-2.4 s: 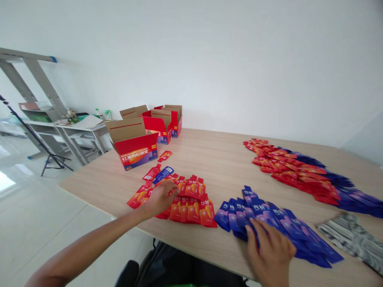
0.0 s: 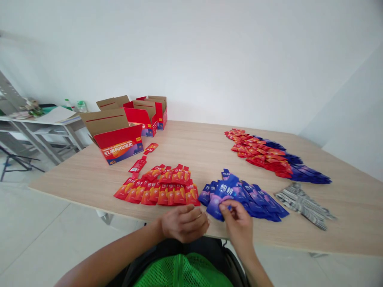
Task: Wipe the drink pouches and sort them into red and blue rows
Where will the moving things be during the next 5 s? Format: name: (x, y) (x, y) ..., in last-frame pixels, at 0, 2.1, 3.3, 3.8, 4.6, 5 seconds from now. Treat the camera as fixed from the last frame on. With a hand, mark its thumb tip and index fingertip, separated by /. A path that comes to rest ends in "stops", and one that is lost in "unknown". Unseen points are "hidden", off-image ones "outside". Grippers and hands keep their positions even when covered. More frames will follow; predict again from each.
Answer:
blue drink pouch: (221, 198) (237, 192) stops
red drink pouch: (138, 166) (136, 158) (144, 167) (144, 172) stops
red drink pouch: (151, 148) (151, 148) (151, 148) (151, 148) (147, 150) (124, 162)
left hand: (200, 231)/(204, 231) (141, 163)/(135, 162) (146, 170)/(143, 169) (142, 162)/(143, 166) (145, 156)/(144, 157) (119, 165)/(117, 166)
right hand: (223, 202)/(222, 203) (171, 216)/(169, 212) (168, 219)/(166, 214) (169, 221)/(166, 216) (167, 218)/(166, 215) (167, 222)/(165, 216)

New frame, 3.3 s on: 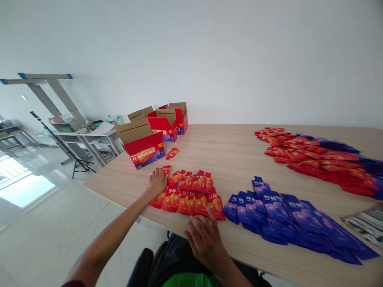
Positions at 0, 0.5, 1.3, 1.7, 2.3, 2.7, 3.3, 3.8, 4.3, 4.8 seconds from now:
red drink pouch: (172, 153) (172, 153) (169, 154) (149, 166) (138, 174) (153, 173) (154, 183) (154, 180) (143, 178) (175, 173)
left hand: (167, 175)/(164, 174) (164, 167)/(165, 171) (167, 161)/(166, 162) (145, 169)/(143, 169) (125, 170)/(126, 173) (145, 170)/(138, 169) (149, 174)/(148, 168) (156, 187)/(154, 177) (144, 178)/(143, 179) (174, 168)/(170, 168)

